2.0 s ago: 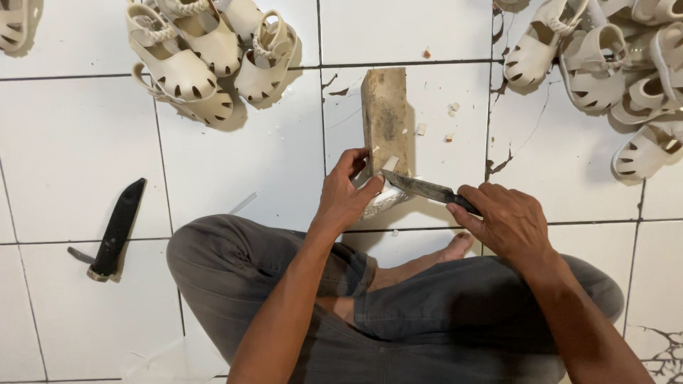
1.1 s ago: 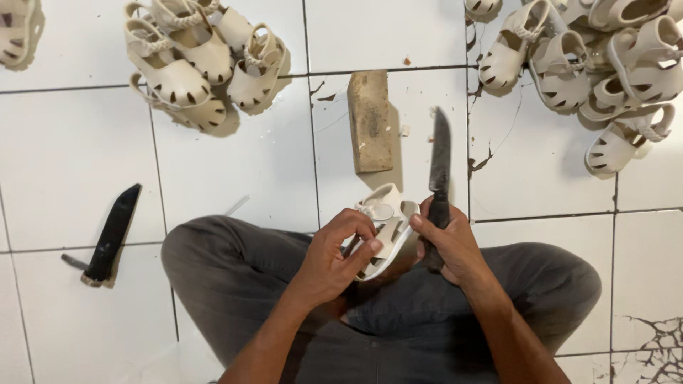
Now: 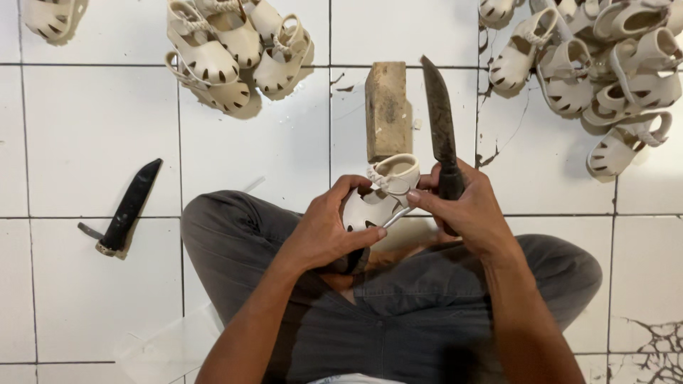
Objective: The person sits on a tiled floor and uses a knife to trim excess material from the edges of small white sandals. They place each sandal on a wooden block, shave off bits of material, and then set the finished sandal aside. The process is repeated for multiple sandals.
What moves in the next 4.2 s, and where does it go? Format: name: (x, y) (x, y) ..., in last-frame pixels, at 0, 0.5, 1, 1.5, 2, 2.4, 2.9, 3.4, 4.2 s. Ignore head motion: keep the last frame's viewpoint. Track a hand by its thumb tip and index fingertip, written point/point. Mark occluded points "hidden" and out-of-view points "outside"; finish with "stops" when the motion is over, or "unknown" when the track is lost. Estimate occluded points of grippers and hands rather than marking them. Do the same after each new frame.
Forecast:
knife with black handle: (444, 144) (449, 140) (441, 146) (418, 144) (433, 112) (392, 70) (387, 90) (398, 146) (401, 162)
wooden block: (386, 111) (386, 111) (386, 111) (386, 111) (386, 111) (385, 111) (370, 116) (377, 108) (377, 108)
small white sandal: (378, 198) (391, 185) (390, 181) (379, 176) (339, 147) (365, 191) (370, 196) (369, 178) (361, 168)
left hand: (383, 236)/(369, 187) (394, 213)/(378, 183) (388, 196)/(379, 191) (378, 193)/(375, 194) (333, 157)/(331, 156) (354, 179)/(355, 186) (359, 187)/(357, 191) (362, 158)/(355, 157) (360, 148)/(341, 134)
right hand: (414, 195)/(428, 186) (409, 190)/(428, 185) (403, 188)/(423, 186) (392, 180)/(407, 180) (405, 149)/(417, 142) (403, 105)/(394, 51) (396, 121)/(407, 81) (379, 187)/(395, 173) (412, 171)/(414, 174)

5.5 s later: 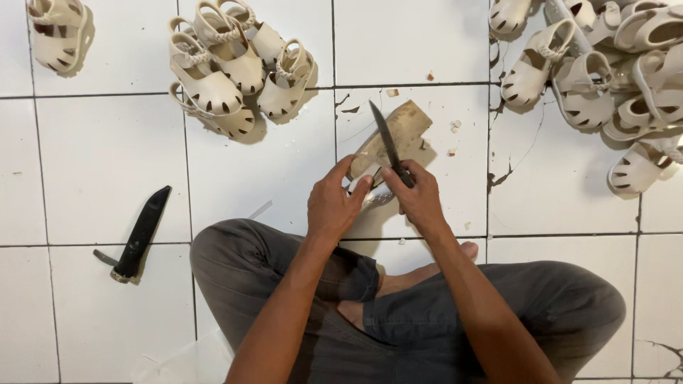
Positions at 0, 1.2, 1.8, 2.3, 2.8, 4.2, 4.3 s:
knife with black handle: (391, 149) (409, 197) (408, 196) (408, 195) (410, 193) (398, 187) (403, 188)
right hand: (384, 173)/(388, 179) (419, 210)/(422, 206) (421, 210)/(427, 198) (422, 210)/(429, 197) (423, 205)/(432, 190) (416, 205)/(423, 191) (417, 204)/(424, 189)

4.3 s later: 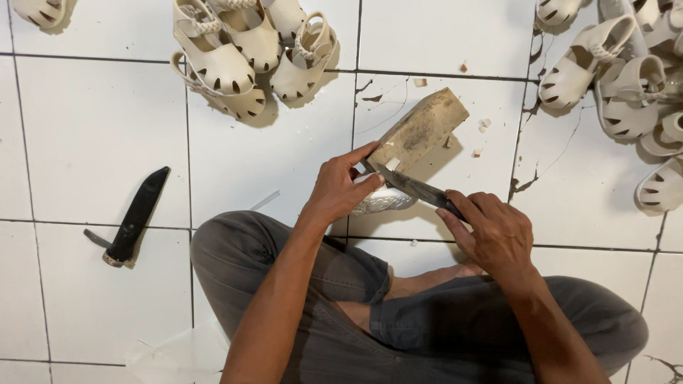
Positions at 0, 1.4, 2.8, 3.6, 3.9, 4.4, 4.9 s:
knife with black handle: (425, 191) (432, 190) (429, 184) (447, 194) (437, 198) (430, 182) (437, 178)
left hand: (383, 182)/(377, 144) (383, 179)/(378, 145) (390, 176)/(379, 145) (388, 170)/(382, 145) (386, 172)/(382, 146) (388, 172)/(382, 146) (391, 167)/(373, 148)
right hand: (439, 209)/(449, 194) (440, 206)/(452, 188) (437, 198)/(447, 184) (461, 211)/(468, 201) (454, 217)/(460, 204) (444, 199)/(449, 191) (455, 196)/(448, 203)

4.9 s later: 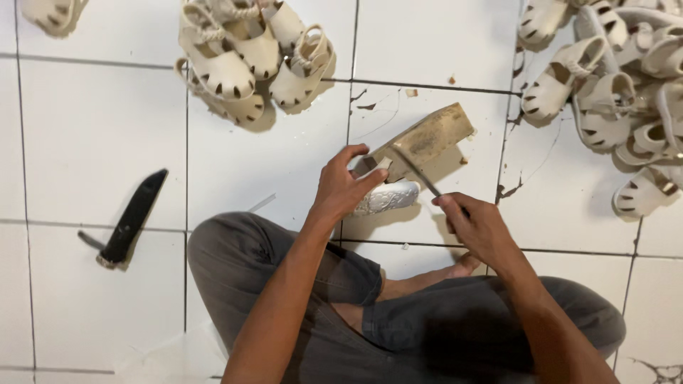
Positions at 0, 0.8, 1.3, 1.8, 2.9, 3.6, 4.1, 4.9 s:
knife with black handle: (427, 183) (463, 202) (460, 200) (455, 190) (561, 93) (575, 181) (507, 186) (505, 192)
wooden block: (420, 141) (420, 141) (420, 141) (420, 141) (415, 153) (432, 148) stops
small white sandal: (382, 196) (385, 241) (384, 239) (317, 121) (296, 3) stops
small white sandal: (559, 81) (559, 81) (559, 81) (559, 81) (584, 66) (415, 210) (388, 213) (423, 212)
left hand: (384, 172)/(367, 154) (402, 265)/(360, 202) (412, 271)/(384, 217) (358, 169)/(307, 128) (395, 200)/(378, 161) (420, 246)/(407, 191) (391, 265)/(376, 199) (434, 245)/(413, 220)
right hand: (444, 201)/(438, 208) (419, 245)/(433, 237) (418, 239)/(431, 235) (423, 212)/(421, 217) (546, 84)/(576, 72) (519, 210)/(532, 221) (456, 230)/(475, 237) (456, 234)/(477, 236)

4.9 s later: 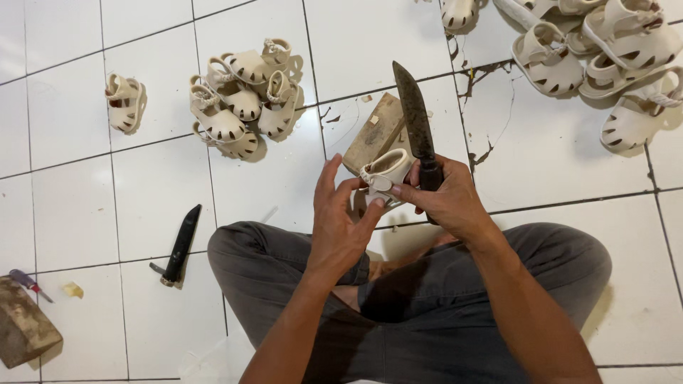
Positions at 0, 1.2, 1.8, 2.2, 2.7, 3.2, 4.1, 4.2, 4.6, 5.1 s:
knife with black handle: (422, 141) (393, 182) (400, 157) (402, 151) (402, 142) (404, 150) (388, 172) stops
small white sandal: (379, 183) (375, 193) (369, 183) (370, 178) (365, 181) stops
left hand: (381, 203)/(365, 189) (375, 196)/(372, 198) (366, 168)/(361, 168) (368, 167)/(352, 151) (369, 166)/(355, 153) (372, 171)/(353, 161) (371, 172)/(354, 156) (371, 173)/(354, 157) (370, 174)/(355, 157) (372, 180)/(354, 154)
right hand: (392, 187)/(415, 186) (391, 220)/(388, 177) (376, 188)/(399, 183) (378, 187)/(396, 176) (386, 174)/(403, 159) (386, 188)/(402, 178) (394, 175)/(411, 179) (395, 176)/(411, 182) (397, 178)/(414, 184) (397, 183)/(418, 181)

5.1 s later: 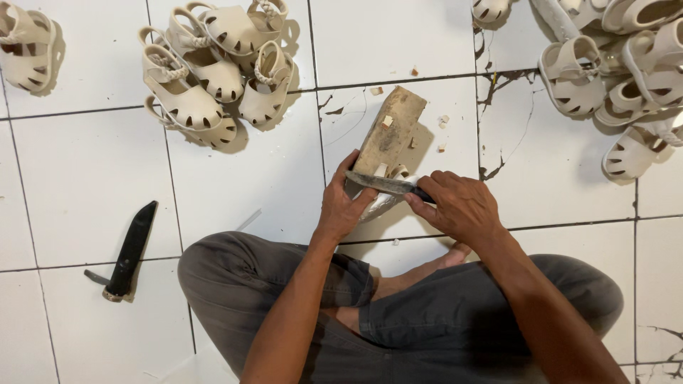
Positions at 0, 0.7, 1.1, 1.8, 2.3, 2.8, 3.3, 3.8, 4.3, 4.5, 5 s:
knife with black handle: (399, 187) (411, 188) (413, 187) (406, 184) (412, 186) (405, 183) (411, 182) (402, 179) (415, 179) (406, 176) (414, 181)
right hand: (408, 197)/(429, 195) (426, 201)/(445, 192) (428, 200)/(447, 189) (423, 196)/(441, 187) (427, 195)/(445, 188) (420, 195)/(440, 186) (424, 193)/(444, 185) (415, 192)/(435, 182) (431, 191)/(448, 181) (422, 190)/(442, 179) (432, 193)/(449, 184)

